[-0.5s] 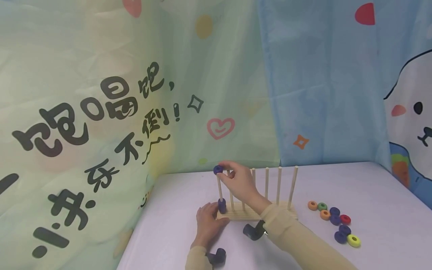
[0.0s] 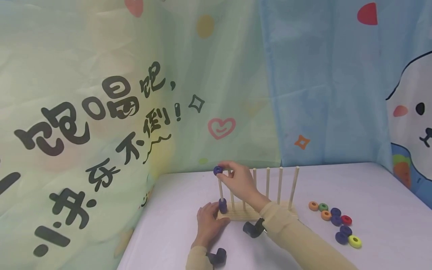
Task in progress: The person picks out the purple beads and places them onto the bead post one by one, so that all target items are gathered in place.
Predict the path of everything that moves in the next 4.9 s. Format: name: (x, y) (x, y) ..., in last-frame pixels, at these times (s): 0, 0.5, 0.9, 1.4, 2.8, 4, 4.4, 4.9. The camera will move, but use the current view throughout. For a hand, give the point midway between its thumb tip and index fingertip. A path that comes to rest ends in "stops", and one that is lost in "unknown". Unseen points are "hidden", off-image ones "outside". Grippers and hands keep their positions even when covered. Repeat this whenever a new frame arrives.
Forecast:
purple wooden bead: (218, 170) (219, 173) (219, 181) (222, 198) stops
right hand: (224, 169) (224, 172) (224, 172) (226, 171) (244, 198) (262, 216) (269, 220) (276, 220)

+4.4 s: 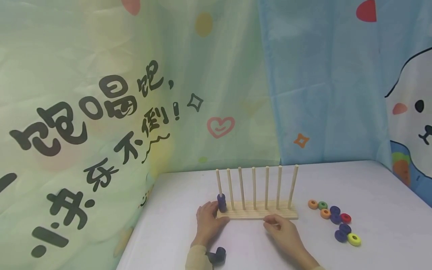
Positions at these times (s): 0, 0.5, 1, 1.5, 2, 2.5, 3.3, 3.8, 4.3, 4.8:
right hand: (268, 219) (276, 219) (283, 217) (292, 215) (307, 213) (320, 213) (342, 215) (339, 218) (342, 224) (339, 226)

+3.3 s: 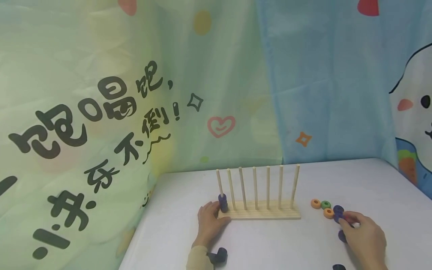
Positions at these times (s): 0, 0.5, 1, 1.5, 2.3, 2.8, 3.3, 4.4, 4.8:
purple wooden bead: (342, 235) (342, 235) (342, 235) (342, 235) (343, 235) (338, 234) (336, 233) (315, 229) (306, 227)
right hand: (346, 214) (343, 218) (346, 224) (343, 226) (340, 231) (337, 230) (333, 231) (314, 223) (306, 223)

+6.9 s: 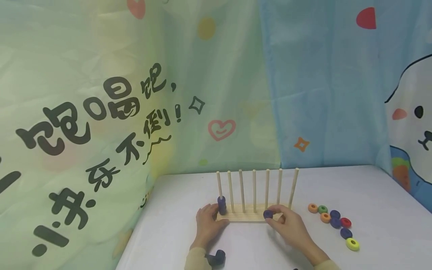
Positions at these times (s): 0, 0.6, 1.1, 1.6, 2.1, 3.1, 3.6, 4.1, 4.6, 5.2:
purple wooden bead: (268, 214) (262, 203) (255, 195) (250, 190) (243, 183) (233, 174) (227, 173) (223, 170) (219, 171) (220, 174)
right hand: (271, 212) (265, 201) (259, 193) (252, 189) (246, 182) (237, 173) (232, 171) (227, 169) (223, 169) (223, 173)

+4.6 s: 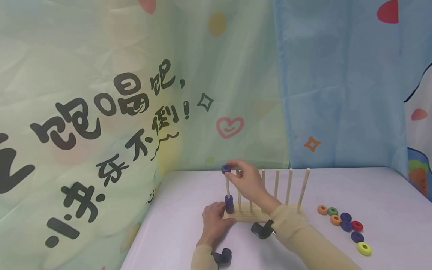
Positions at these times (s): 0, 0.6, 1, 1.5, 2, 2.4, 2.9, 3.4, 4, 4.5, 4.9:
purple wooden bead: (226, 170) (227, 173) (227, 174) (228, 195) stops
right hand: (231, 168) (231, 172) (231, 172) (233, 171) (242, 176) (247, 183) (251, 193) (259, 202) (270, 212) (284, 218) (294, 217)

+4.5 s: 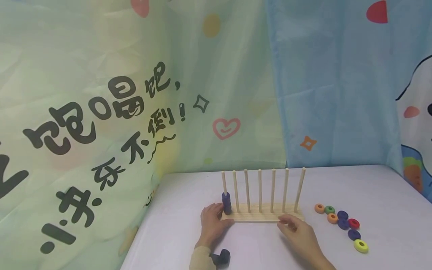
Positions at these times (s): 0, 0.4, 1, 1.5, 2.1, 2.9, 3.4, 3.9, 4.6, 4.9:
purple wooden bead: (354, 235) (354, 235) (354, 235) (354, 235) hidden hidden hidden (354, 234) (350, 227) (343, 223)
right hand: (282, 218) (292, 216) (307, 217) (318, 215) (332, 215) (355, 221) (357, 227) (355, 233) (352, 225) (343, 220)

